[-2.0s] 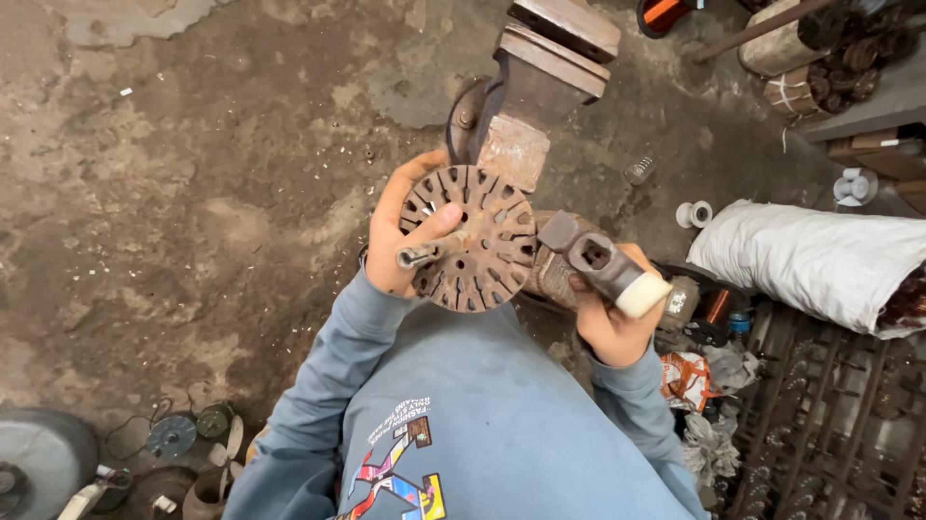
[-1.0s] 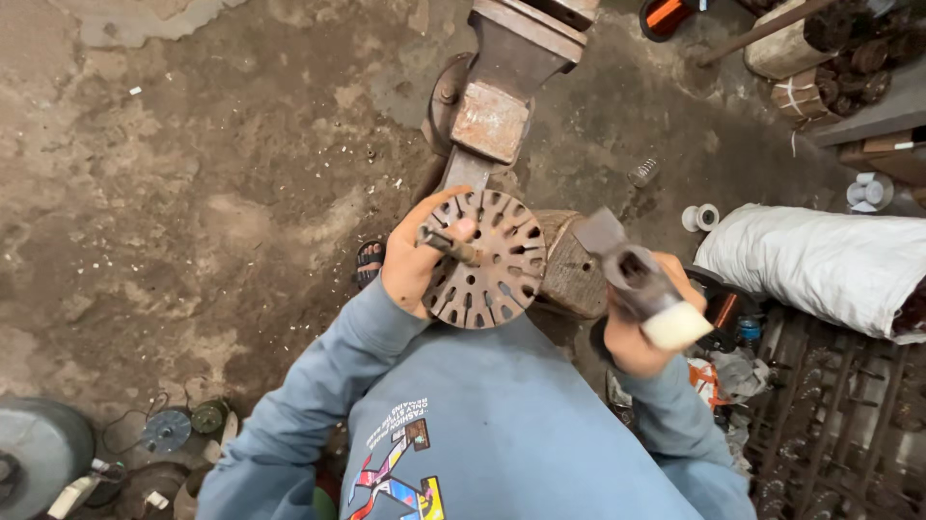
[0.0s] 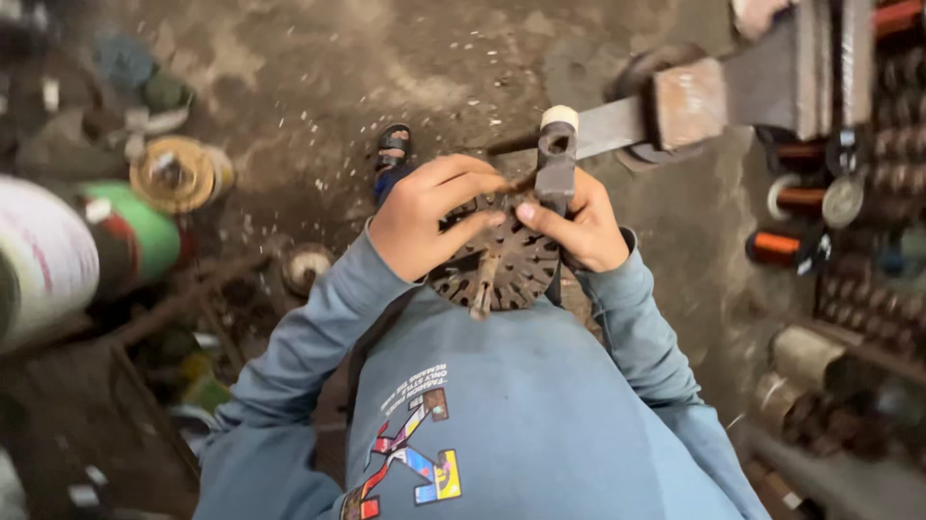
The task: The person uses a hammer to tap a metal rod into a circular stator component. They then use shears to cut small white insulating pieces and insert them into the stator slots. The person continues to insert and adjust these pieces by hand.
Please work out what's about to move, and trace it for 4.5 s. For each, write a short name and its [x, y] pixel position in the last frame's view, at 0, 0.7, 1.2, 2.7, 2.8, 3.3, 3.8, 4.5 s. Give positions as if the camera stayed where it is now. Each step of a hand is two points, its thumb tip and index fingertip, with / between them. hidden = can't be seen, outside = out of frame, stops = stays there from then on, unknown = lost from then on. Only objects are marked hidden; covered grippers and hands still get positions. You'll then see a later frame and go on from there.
slotted metal stator with shaft: [495, 254] [470, 257] [469, 259] [475, 277] [475, 265] [471, 276] [449, 286] [448, 271]
hammer with white tip: [557, 159] [517, 141] [486, 144] [451, 127] [446, 126] [421, 147] [382, 167] [356, 156]
left hand: [490, 221]/[493, 184] [452, 237]/[447, 210] [451, 270]/[436, 270] [477, 333]/[460, 295] [476, 306]/[448, 275] [473, 310]/[430, 287] [455, 325]/[404, 302] [436, 305]/[407, 322]
right hand: [519, 215]/[520, 197] [490, 210]/[492, 195] [481, 205]/[473, 183] [493, 212]/[443, 146] [486, 209]/[437, 148] [470, 223]/[422, 169] [441, 230]/[393, 190] [423, 198]/[400, 189]

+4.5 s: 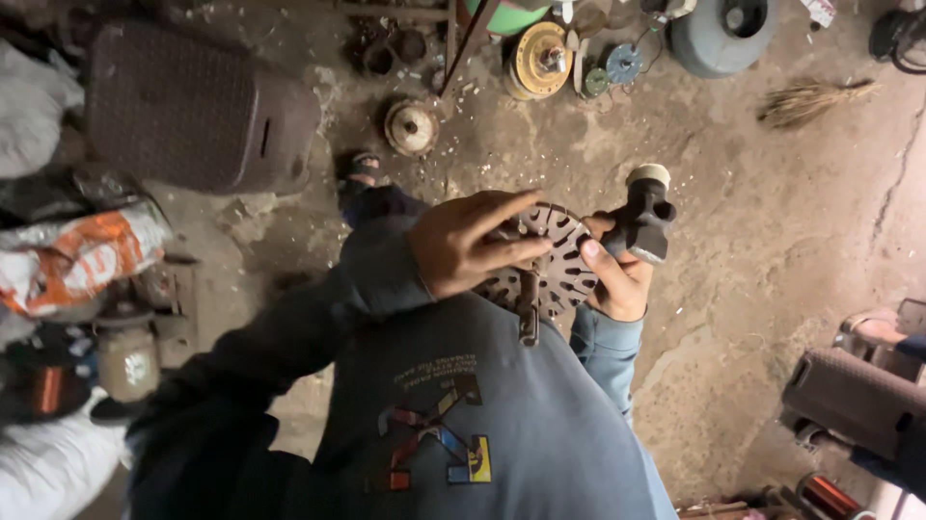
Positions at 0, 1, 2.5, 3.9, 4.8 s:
slotted metal stator with shaft: [532, 259] [539, 252] [538, 253] [550, 265] [540, 261]
hammer with white tip: [645, 217] [642, 193] [635, 225] [648, 238] [645, 237]
left hand: [515, 247]/[550, 235] [543, 229]/[534, 207] [576, 224]/[589, 193] [556, 268]/[570, 259] [536, 253]/[556, 252]
right hand: [591, 249]/[589, 227] [581, 237]/[578, 216] [558, 254]/[579, 218] [590, 258]/[597, 234] [586, 254]/[591, 234]

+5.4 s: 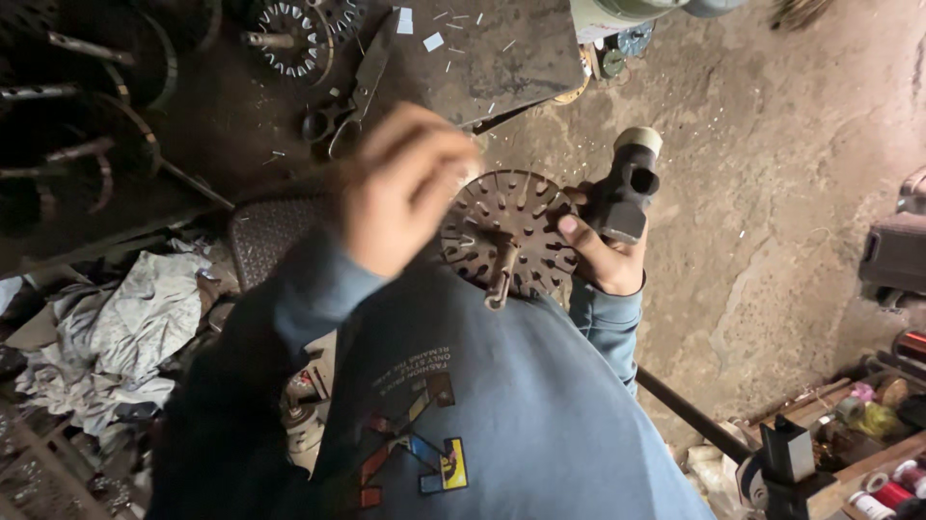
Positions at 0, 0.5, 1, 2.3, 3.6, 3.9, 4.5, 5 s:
slotted metal stator with shaft: [509, 237] [524, 234] [535, 228] [427, 276] [409, 253] [409, 254] [417, 267] [430, 285]
hammer with white tip: [629, 186] [641, 177] [617, 164] [490, 252] [555, 162] [550, 122] [528, 114] [528, 114]
left hand: [470, 167]/[473, 150] [544, 201]/[545, 179] [553, 184]/[553, 170] [419, 251]/[446, 254] [422, 235]/[420, 225] [426, 239]/[428, 230] [434, 244]/[439, 235] [446, 243]/[452, 235]
right hand: [566, 226]/[579, 199] [573, 227]/[584, 182] [590, 214]/[578, 180] [459, 274]/[466, 259] [551, 95]/[557, 96] [554, 49]/[572, 43] [444, 250]/[447, 254] [454, 269]/[453, 275]

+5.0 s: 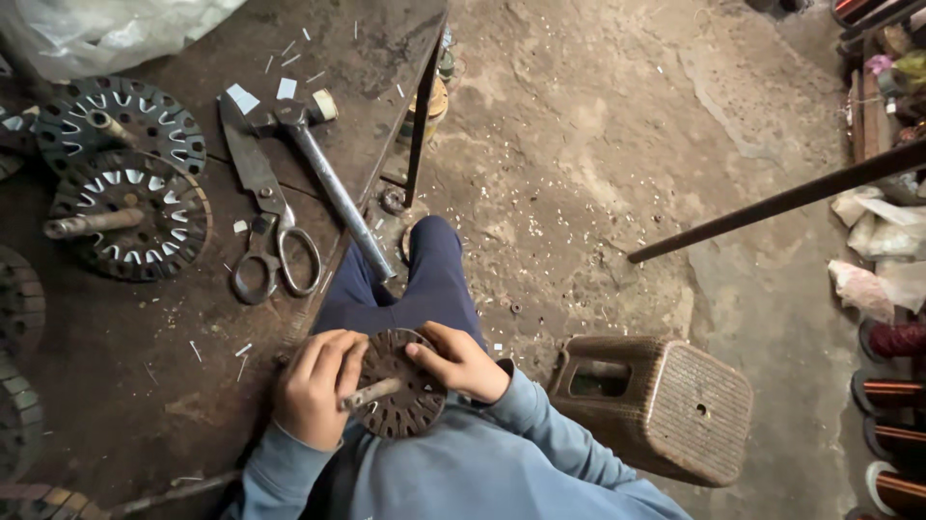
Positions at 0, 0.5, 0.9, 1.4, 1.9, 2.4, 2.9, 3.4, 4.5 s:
slotted metal stator with shaft: [396, 383] [345, 335] [243, 401] [137, 416] [112, 405] [63, 388] [67, 395] [64, 412] [52, 426]
large metal shears: [266, 202] [266, 202] [266, 202] [266, 202] [266, 202] [295, 227] [324, 256] [347, 342] [347, 377]
left hand: [359, 338]/[356, 326] [274, 386]/[227, 352] [225, 415]/[196, 393] [128, 434]/[82, 422] [100, 417]/[53, 412] [42, 398]/[3, 393] [45, 407]/[4, 399] [48, 419]/[1, 413] [62, 421]/[13, 427]
right hand: [404, 347]/[414, 352] [404, 321]/[393, 295] [303, 378]/[289, 353] [182, 376]/[160, 361] [162, 368]/[143, 331] [255, 349]/[254, 327] [294, 345]/[298, 311] [339, 440]/[334, 422] [350, 489]/[358, 438]

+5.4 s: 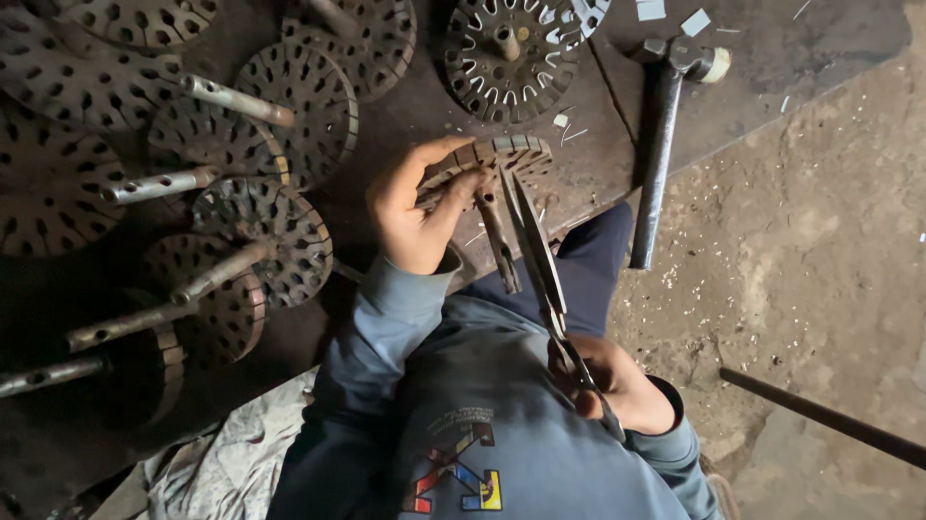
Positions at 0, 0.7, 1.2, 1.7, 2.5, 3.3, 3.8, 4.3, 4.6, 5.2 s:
slotted metal stator with shaft: [480, 170] [484, 178] [482, 182] [485, 184] [489, 187] [488, 174] [485, 182] [489, 184] [487, 190] [500, 207]
large metal shears: [553, 306] [573, 316] [545, 315] [569, 322] [572, 314] [544, 286] [548, 291] [549, 319] [545, 320] [735, 289]
left hand: [471, 172]/[463, 146] [491, 177]/[473, 153] [478, 178]/[462, 159] [489, 188]/[479, 157] [495, 188]/[488, 159] [492, 178]/[489, 151] [491, 183]/[486, 157] [494, 190]/[488, 164] [491, 197]/[486, 173] [525, 215]/[536, 194]
right hand: [591, 412]/[568, 385] [603, 402]/[592, 384] [645, 344]/[556, 383] [578, 395]/[588, 382] [611, 379]/[593, 378] [552, 337]/[555, 330] [563, 349]/[547, 336] [563, 378]/[558, 358] [558, 378]/[544, 360] [694, 321]/[776, 337]

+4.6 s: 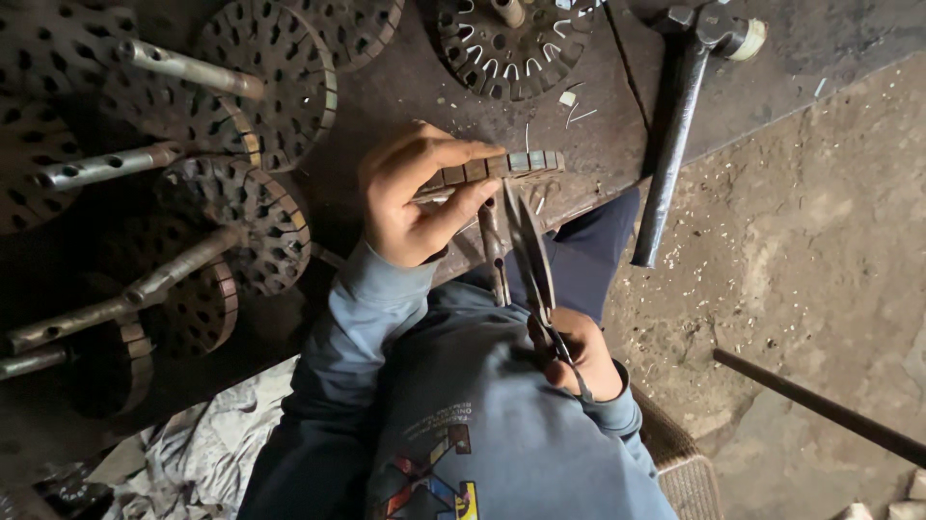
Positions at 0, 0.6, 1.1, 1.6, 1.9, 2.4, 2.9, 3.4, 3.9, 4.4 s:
slotted metal stator with shaft: [485, 173] [499, 194] [537, 192] [559, 171] [544, 168] [540, 147] [540, 147] [540, 147] [540, 147] [548, 150]
large metal shears: [544, 311] [753, 288] [778, 293] [738, 303] [683, 296] [637, 332] [661, 369] [677, 356] [686, 373] [600, 299]
left hand: [489, 181]/[484, 155] [526, 203]/[540, 181] [601, 175]/[600, 151] [545, 125]/[602, 94] [571, 176]/[559, 149] [548, 141]/[508, 80] [632, 401]/[643, 363] [650, 372]/[657, 368] [609, 340]/[610, 334] [567, 117]/[564, 112]
right hand: [555, 372]/[542, 349] [705, 320]/[794, 343] [730, 310]/[836, 345] [692, 318]/[767, 351] [637, 337]/[678, 332] [601, 388]/[589, 335] [607, 444]/[610, 398] [732, 442]/[785, 383] [669, 348]/[678, 315] [577, 279]/[589, 237]

